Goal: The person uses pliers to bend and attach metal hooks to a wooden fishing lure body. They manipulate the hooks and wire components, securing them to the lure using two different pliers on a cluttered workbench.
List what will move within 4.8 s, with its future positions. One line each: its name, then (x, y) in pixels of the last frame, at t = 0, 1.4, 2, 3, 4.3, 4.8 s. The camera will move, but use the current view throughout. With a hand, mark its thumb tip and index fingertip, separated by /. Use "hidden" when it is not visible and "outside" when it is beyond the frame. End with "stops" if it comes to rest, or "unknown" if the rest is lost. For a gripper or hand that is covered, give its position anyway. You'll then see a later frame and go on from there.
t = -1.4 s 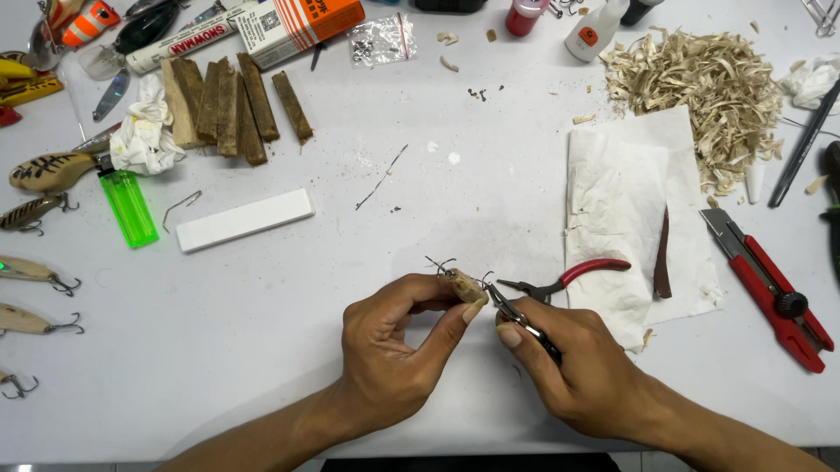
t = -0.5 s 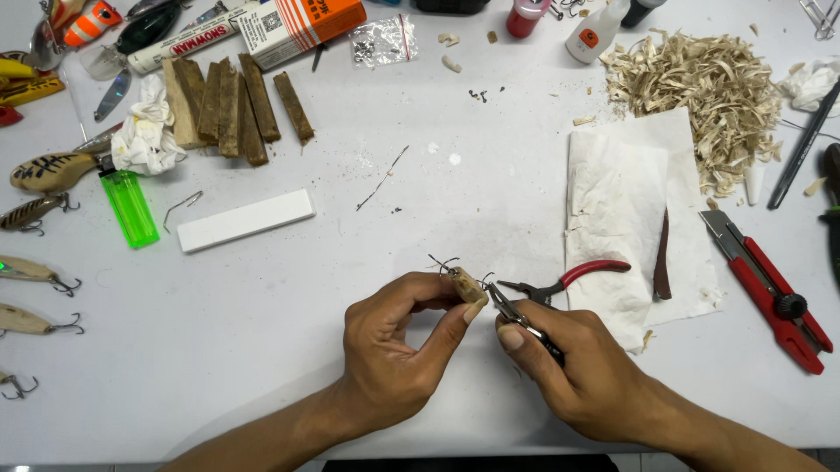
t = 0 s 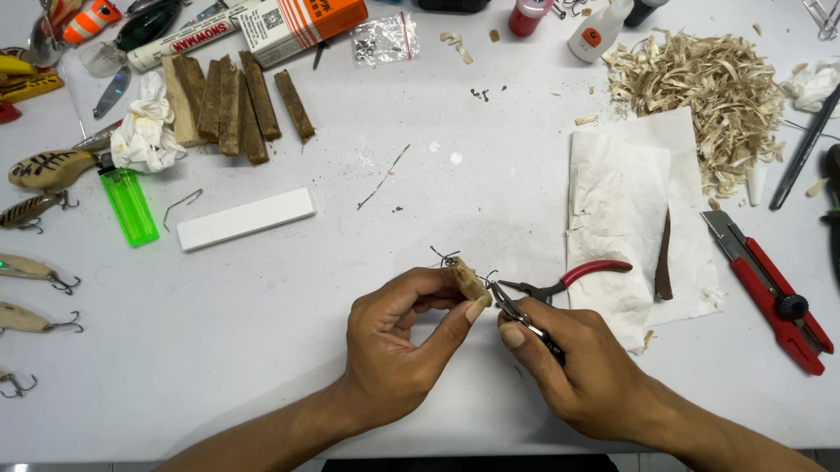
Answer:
unpainted wooden lure body: (469, 281) (472, 289) (467, 285) (467, 290) (469, 299) (469, 299)
left hand: (475, 309)/(472, 287) (475, 305)/(470, 288) (477, 308)/(470, 293) (477, 304)/(469, 290) (477, 307)/(465, 304) (478, 307)/(463, 308)

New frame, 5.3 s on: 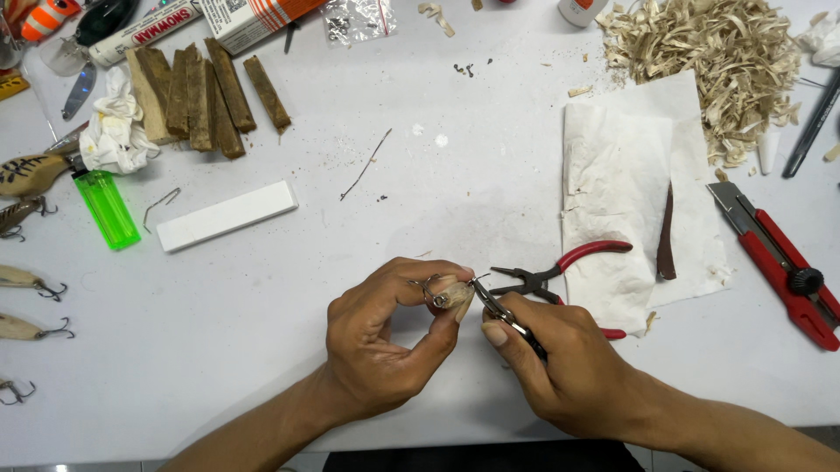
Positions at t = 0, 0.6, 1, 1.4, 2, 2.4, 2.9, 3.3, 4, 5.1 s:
unpainted wooden lure body: (451, 292) (448, 294) (449, 292) (452, 294) (450, 299) (451, 300) (448, 296) (445, 294) (444, 289) (443, 278)
metal treble hook: (479, 277) (477, 278) (478, 283) (477, 279) (478, 284) (480, 290) (483, 303) (479, 308) (476, 306) (473, 304)
left hand: (460, 298)/(440, 308) (461, 303)/(447, 303) (459, 305)/(435, 310) (463, 303)/(446, 301) (461, 307)/(444, 302) (460, 308)/(441, 311) (458, 311)/(444, 308) (456, 316)/(429, 313) (454, 312)/(435, 309) (448, 311)/(435, 302)

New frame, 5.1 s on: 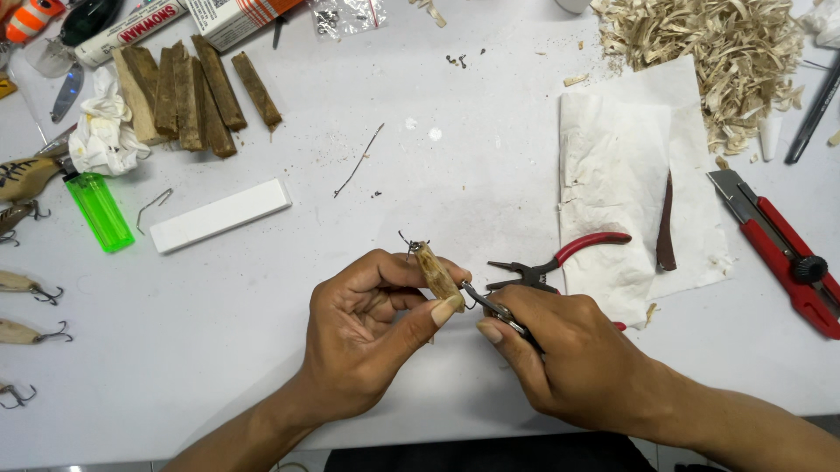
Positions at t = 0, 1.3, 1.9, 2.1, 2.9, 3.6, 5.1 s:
metal treble hook: (471, 300) (468, 275) (464, 273) (463, 270) (464, 273) (467, 269) (471, 266)
left hand: (445, 309)/(431, 300) (449, 306)/(440, 287) (451, 305)/(447, 282) (447, 300)/(442, 277) (449, 299)/(444, 280) (452, 303)/(451, 278) (455, 303)/(451, 284)
right hand: (490, 325)/(504, 334) (491, 322)/(510, 336) (491, 320)/(505, 332) (488, 320)/(512, 339) (492, 320)/(511, 331) (495, 319)/(517, 336) (495, 319)/(523, 343)

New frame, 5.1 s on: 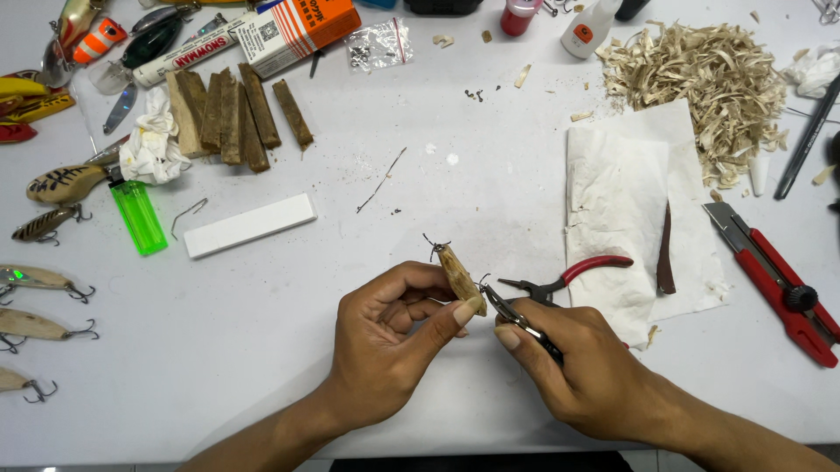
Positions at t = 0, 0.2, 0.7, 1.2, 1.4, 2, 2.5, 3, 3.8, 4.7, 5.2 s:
unpainted wooden lure body: (459, 278) (460, 278) (455, 267) (438, 261) (435, 259) (429, 257) stops
black-handled split ring pliers: (521, 323) (521, 323) (548, 295) (557, 294) (557, 295) (541, 349) stops
metal treble hook: (483, 281) (484, 281) (510, 257) (519, 257) (520, 256) (494, 312) (497, 322) (492, 323) (498, 308) (493, 323) (492, 326)
left hand: (470, 312)/(466, 295) (469, 311)/(467, 295) (456, 294)/(456, 281) (425, 287)/(430, 270) (415, 281)/(419, 266) (481, 347)/(487, 291) (484, 333)/(489, 323) (475, 325)/(476, 322) (480, 329)/(482, 296) (480, 330)/(482, 322) (477, 329)/(474, 331)
right hand: (505, 331)/(530, 356) (505, 329)/(527, 357) (533, 307)/(546, 350) (548, 304)/(554, 349) (550, 305)/(556, 350) (534, 362)/(556, 408) (531, 362)/(553, 407) (534, 359)/(552, 400) (535, 362)/(553, 404) (531, 360)/(551, 401) (529, 358)/(547, 399)

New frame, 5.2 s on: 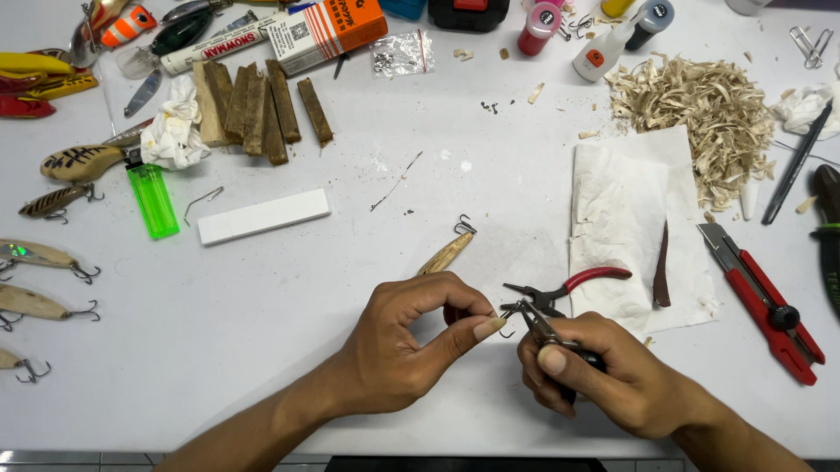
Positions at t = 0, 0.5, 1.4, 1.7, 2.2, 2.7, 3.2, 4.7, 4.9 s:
black-handled split ring pliers: (550, 341) (549, 340) (549, 348) (545, 347) (524, 352) (527, 334) (523, 336) stops
metal treble hook: (505, 321) (503, 317) (497, 316) (486, 307) (459, 311) (460, 316) (470, 330) stops
left hand: (492, 323)/(489, 325) (489, 316)/(487, 320) (483, 313)/(482, 314) (472, 303)/(464, 311) (449, 300)/(432, 316) (451, 315)/(436, 332) (459, 323)/(440, 338) (462, 330)/(441, 344) (461, 330)/(442, 345)
right hand: (541, 353)/(554, 395) (540, 350)/(550, 390) (542, 359)/(537, 403) (536, 359)/(537, 393) (502, 366)/(506, 331) (514, 336)/(513, 306) (532, 325)/(509, 307) (535, 334)/(507, 318) (530, 332)/(507, 316)

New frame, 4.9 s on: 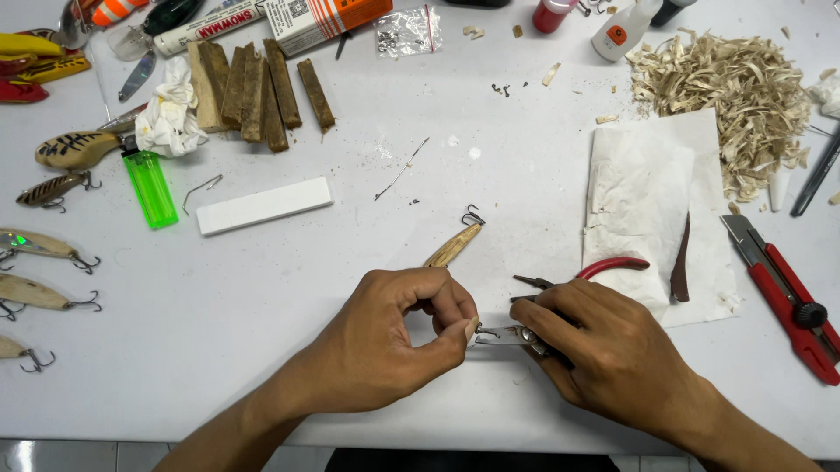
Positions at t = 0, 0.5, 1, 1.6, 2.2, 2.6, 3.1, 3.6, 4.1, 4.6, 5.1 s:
black-handled split ring pliers: (529, 337) (531, 335) (535, 336) (538, 336) (556, 350) (524, 347) stops
metal treble hook: (482, 332) (483, 330) (488, 329) (482, 326) (478, 296) (479, 302) (488, 308) stops
left hand: (468, 329)/(448, 345) (471, 331)/(452, 345) (478, 319)/(465, 332) (478, 306)/(464, 321) (468, 292)/(456, 301) (473, 298)/(462, 308) (480, 308)/(471, 315) (480, 312)/(472, 319) (480, 317)/(473, 323) (479, 313)/(467, 323) (479, 308)/(470, 319)
right hand: (540, 329)/(516, 313) (539, 328)/(518, 312) (547, 320)/(524, 312) (536, 314)/(534, 309) (530, 362)/(525, 357) (503, 362)/(515, 405) (504, 358)/(527, 408) stops

